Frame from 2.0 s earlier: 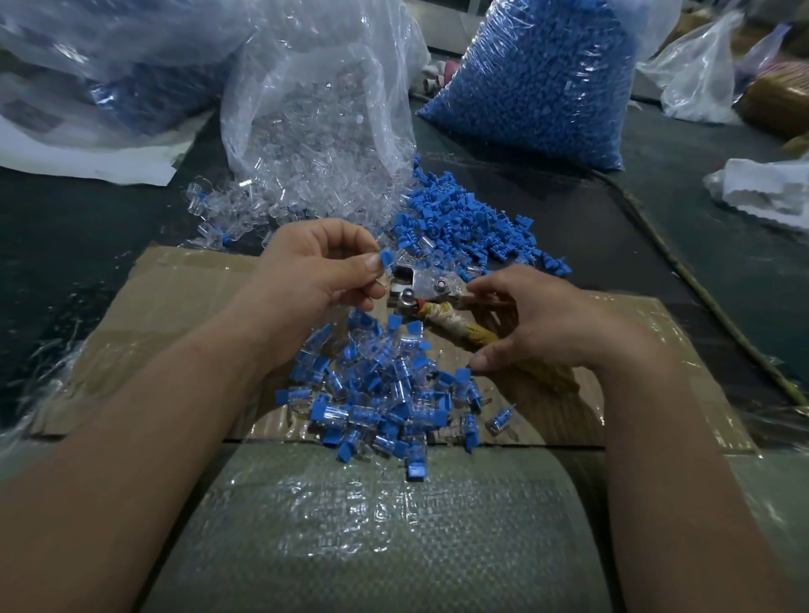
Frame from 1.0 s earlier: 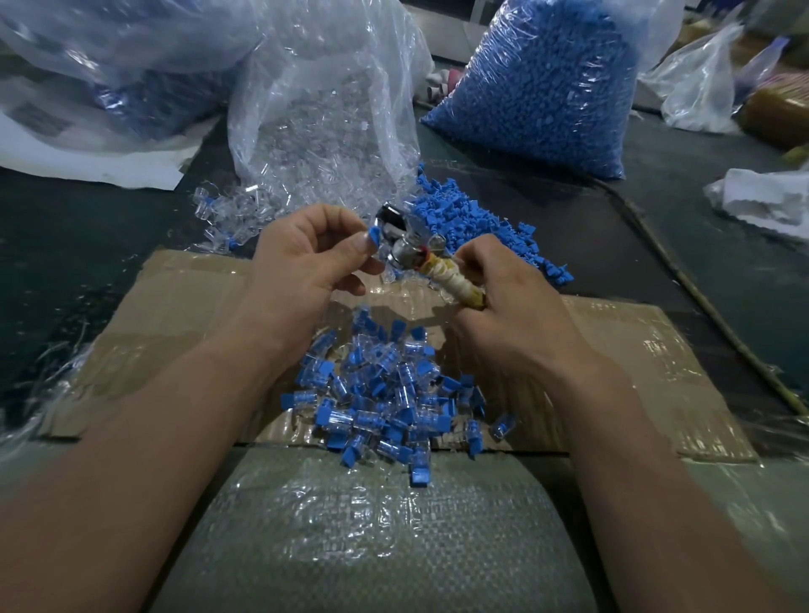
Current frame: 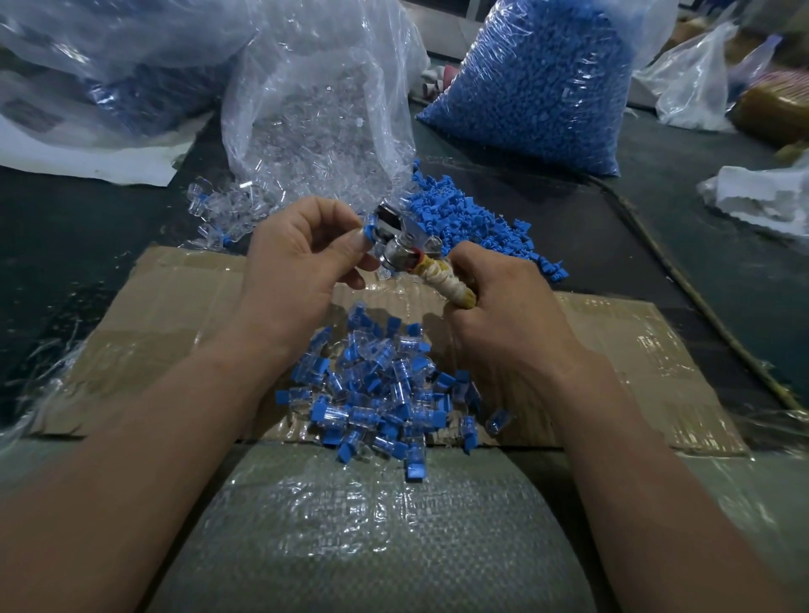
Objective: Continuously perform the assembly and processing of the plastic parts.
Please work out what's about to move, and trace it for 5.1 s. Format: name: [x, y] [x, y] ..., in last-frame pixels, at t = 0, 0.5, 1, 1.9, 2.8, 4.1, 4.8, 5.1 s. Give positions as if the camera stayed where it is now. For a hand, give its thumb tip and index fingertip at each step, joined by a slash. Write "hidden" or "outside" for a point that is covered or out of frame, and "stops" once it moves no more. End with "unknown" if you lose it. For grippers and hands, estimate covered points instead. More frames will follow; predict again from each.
metal pliers with yellow taped handle: [441, 276] [450, 283] [456, 312] [461, 329] stops
assembled blue and clear plastic part: [370, 233] [366, 229] [423, 332] hidden hidden hidden hidden hidden
small clear plastic housing: hidden hidden hidden hidden [352, 266] [378, 243] [395, 260] [399, 261]
small blue plastic insert: hidden hidden hidden hidden hidden [468, 251] [406, 261] [410, 259]
left hand: [363, 238]/[369, 232] [356, 236]/[359, 229] [421, 335]/[424, 312] [375, 263]/[389, 239] [346, 254]/[355, 246] [368, 246]/[373, 231] [400, 266]/[406, 245] [404, 273]/[414, 252]
right hand: [446, 301]/[445, 288] [449, 303]/[443, 275] [438, 346]/[449, 292] [467, 265]/[468, 273] [510, 247]/[502, 256] [454, 250]/[474, 246] [406, 262]/[414, 264] [405, 260]/[406, 248]

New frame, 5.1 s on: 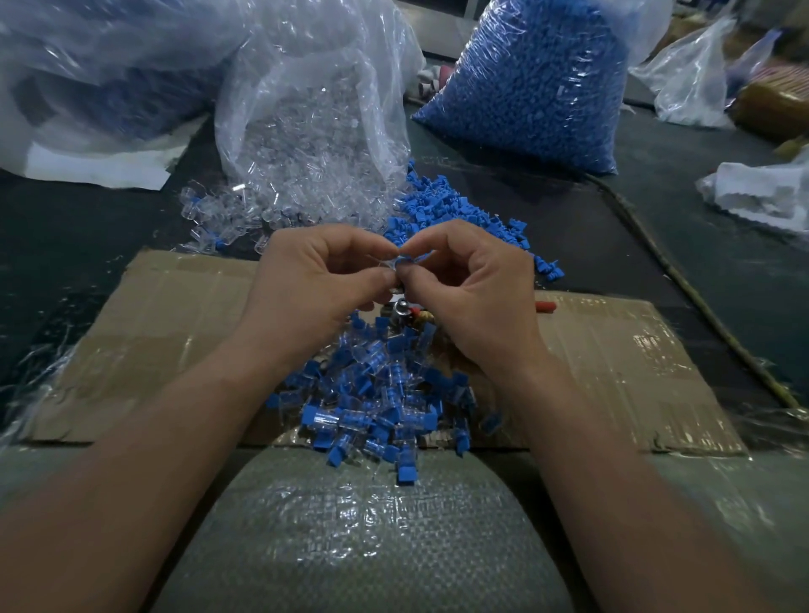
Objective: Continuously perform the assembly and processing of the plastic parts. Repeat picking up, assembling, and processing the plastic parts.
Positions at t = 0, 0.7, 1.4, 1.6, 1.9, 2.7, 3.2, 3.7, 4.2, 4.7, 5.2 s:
metal pliers with yellow taped handle: [442, 327] [442, 327] [442, 327] [442, 327] [442, 327] [442, 327] [442, 327] [453, 331] [465, 269] [456, 270] [446, 280]
small clear plastic housing: [391, 263] [395, 272] [393, 277] [395, 276] [390, 277] [395, 280] [383, 269] [371, 258] [362, 250] [366, 240] [371, 242]
small blue plastic insert: [402, 260] [404, 272] [400, 277] [403, 276] [405, 275] [402, 279] [388, 268] [375, 255] [366, 246] [368, 237] [371, 238]
left hand: [396, 274]/[405, 253] [396, 284]/[401, 265] [398, 286]/[396, 274] [395, 283]/[402, 282] [373, 276]/[402, 280] [399, 294]/[401, 280] [384, 276]/[392, 267] [367, 263]/[369, 253] [360, 255]/[360, 244] [366, 243]/[365, 230] [366, 248]/[370, 237]
right hand: [397, 261]/[397, 249] [389, 288]/[391, 246] [386, 296]/[388, 252] [391, 294]/[394, 245] [396, 288]/[396, 240] [396, 292]/[400, 235] [429, 276]/[433, 242] [450, 361]/[450, 292] [484, 294]/[475, 266] [452, 297]/[452, 266] [439, 308]/[441, 279]

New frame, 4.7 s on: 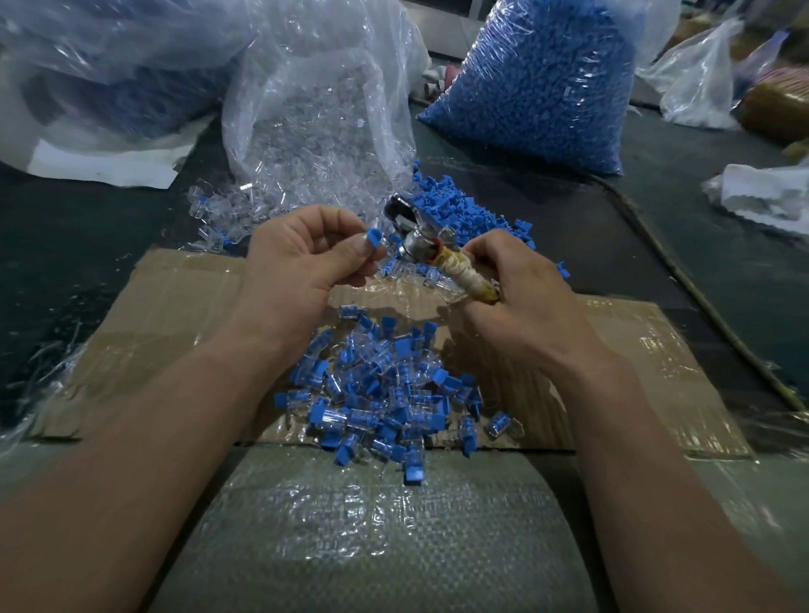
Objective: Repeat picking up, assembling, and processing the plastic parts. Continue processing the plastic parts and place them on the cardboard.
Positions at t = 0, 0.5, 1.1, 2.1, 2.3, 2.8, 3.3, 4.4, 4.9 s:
metal pliers with yellow taped handle: [461, 270] [451, 281] [446, 279] [453, 323] [453, 331] stops
small clear plastic housing: [372, 240] [377, 242] [372, 242] [399, 277] hidden hidden hidden hidden hidden
small clear plastic housing: hidden hidden hidden hidden hidden hidden [369, 245] [376, 242] [393, 261]
small blue plastic insert: hidden hidden hidden hidden hidden hidden hidden [471, 256] [412, 257]
left hand: [372, 243]/[371, 230] [371, 247]/[376, 237] [370, 245]/[374, 236] [398, 271]/[401, 272] [370, 254]/[389, 243] [358, 250]/[373, 233] [357, 249]/[372, 221] [370, 245]/[370, 244] [397, 271]/[392, 254]
right hand: [456, 298]/[457, 266] [444, 309]/[446, 279] [449, 305]/[444, 285] [437, 359]/[443, 282] [439, 350]/[443, 285] [498, 258]/[493, 260] [475, 271]/[467, 257] [464, 261]/[470, 250] [404, 258]/[419, 252]

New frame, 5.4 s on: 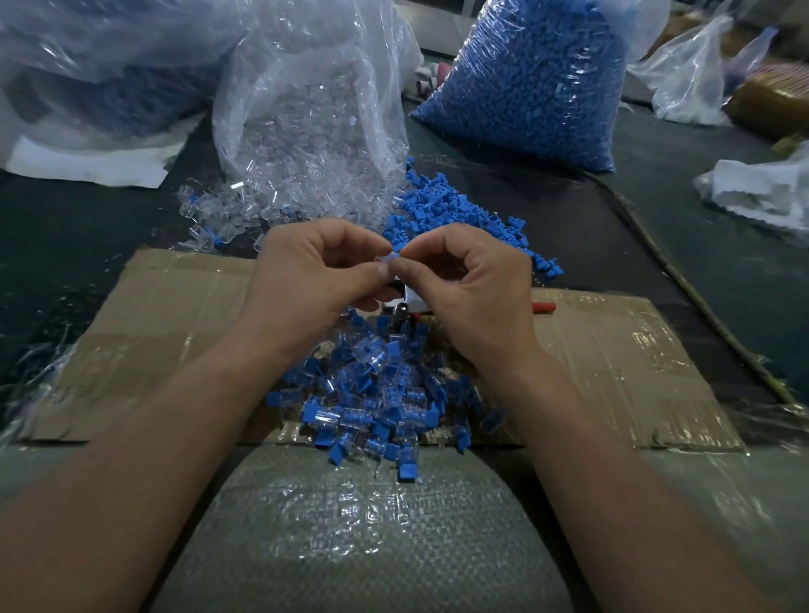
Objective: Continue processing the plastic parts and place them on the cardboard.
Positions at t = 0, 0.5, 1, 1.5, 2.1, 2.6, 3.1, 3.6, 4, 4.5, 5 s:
metal pliers with yellow taped handle: [449, 331] [449, 331] [449, 331] [449, 331] [449, 331] [449, 331] [453, 336] [455, 312] [454, 264] [445, 272] [442, 277]
small clear plastic housing: [384, 262] [389, 271] [388, 267] [388, 270] [393, 272] [374, 256] [374, 254] [367, 252] [367, 244] stops
small blue plastic insert: [392, 257] [395, 270] [395, 267] [397, 270] [401, 273] [379, 255] [378, 256] [371, 252] [369, 242] [367, 235] [366, 235]
left hand: [395, 269]/[396, 252] [397, 274]/[394, 263] [392, 269]/[391, 262] [386, 267]/[391, 263] [395, 276]/[392, 264] [370, 262]/[374, 253] [367, 260]/[371, 252] [363, 257]/[363, 250] [363, 246]/[363, 238] [359, 242]/[362, 234] [359, 240]/[362, 231]
right hand: [389, 258]/[396, 251] [391, 272]/[404, 276] [382, 272]/[397, 263] [395, 278]/[395, 239] [394, 278]/[393, 245] [463, 282]/[468, 258] [464, 375]/[456, 298] [482, 326]/[470, 313] [464, 297]/[459, 259] [446, 304]/[447, 268] [439, 307]/[439, 275]

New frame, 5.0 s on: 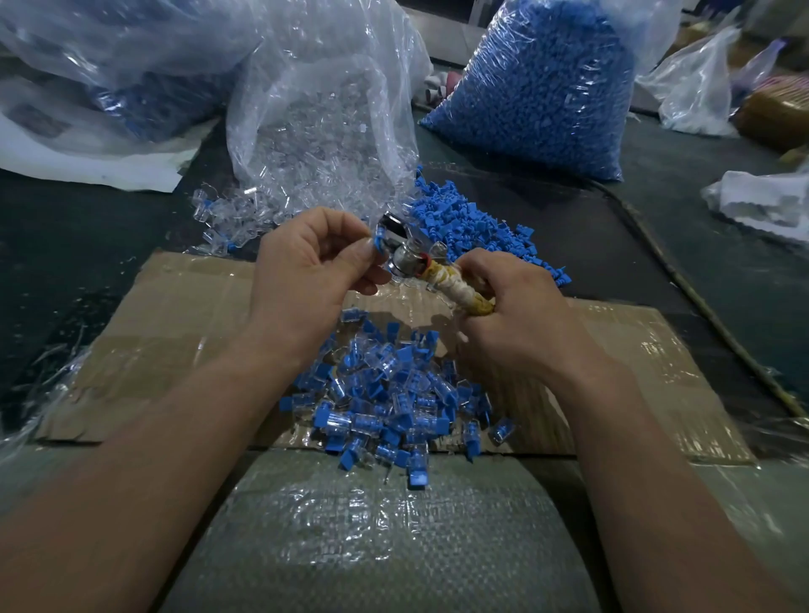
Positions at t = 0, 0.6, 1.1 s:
small clear plastic housing: [378, 245] [374, 248] [358, 227]
small blue plastic insert: [378, 241] [374, 244] [358, 222]
left hand: [371, 247]/[375, 238] [368, 248]/[374, 242] [351, 229]/[347, 218]
right hand: [448, 314]/[449, 282] [450, 318]/[447, 295] [465, 329]/[453, 289]

